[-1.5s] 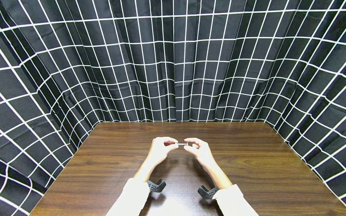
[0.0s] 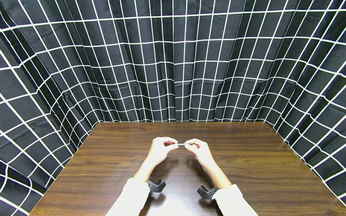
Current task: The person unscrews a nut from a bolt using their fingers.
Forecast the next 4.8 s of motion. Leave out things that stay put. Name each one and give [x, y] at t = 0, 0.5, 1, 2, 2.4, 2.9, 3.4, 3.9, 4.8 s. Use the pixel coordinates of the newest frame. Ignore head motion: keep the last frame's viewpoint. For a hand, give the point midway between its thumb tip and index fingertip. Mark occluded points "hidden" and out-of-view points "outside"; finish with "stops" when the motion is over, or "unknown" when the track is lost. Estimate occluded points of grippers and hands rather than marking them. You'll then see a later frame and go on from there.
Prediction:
silver metal bolt: [181, 145] [181, 144] [180, 144] [181, 145] [181, 145] [180, 144] [178, 146] [176, 152] [172, 157]
small metal nut: [187, 145] [187, 144] [187, 144] [187, 145] [187, 145] [186, 144] [187, 147] [189, 154] [190, 156]
left hand: [181, 144] [180, 144] [180, 144] [181, 145] [180, 145] [179, 144] [177, 146] [176, 152] [172, 156]
right hand: [189, 145] [189, 145] [189, 144] [190, 147] [189, 146] [190, 145] [189, 148] [193, 155] [193, 157]

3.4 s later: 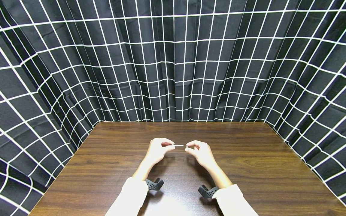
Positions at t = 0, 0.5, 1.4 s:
silver metal bolt: [178, 146] [176, 152] [173, 156]
small metal nut: [187, 146] [190, 154] [190, 156]
left hand: [177, 146] [176, 152] [172, 156]
right hand: [190, 148] [193, 154] [193, 157]

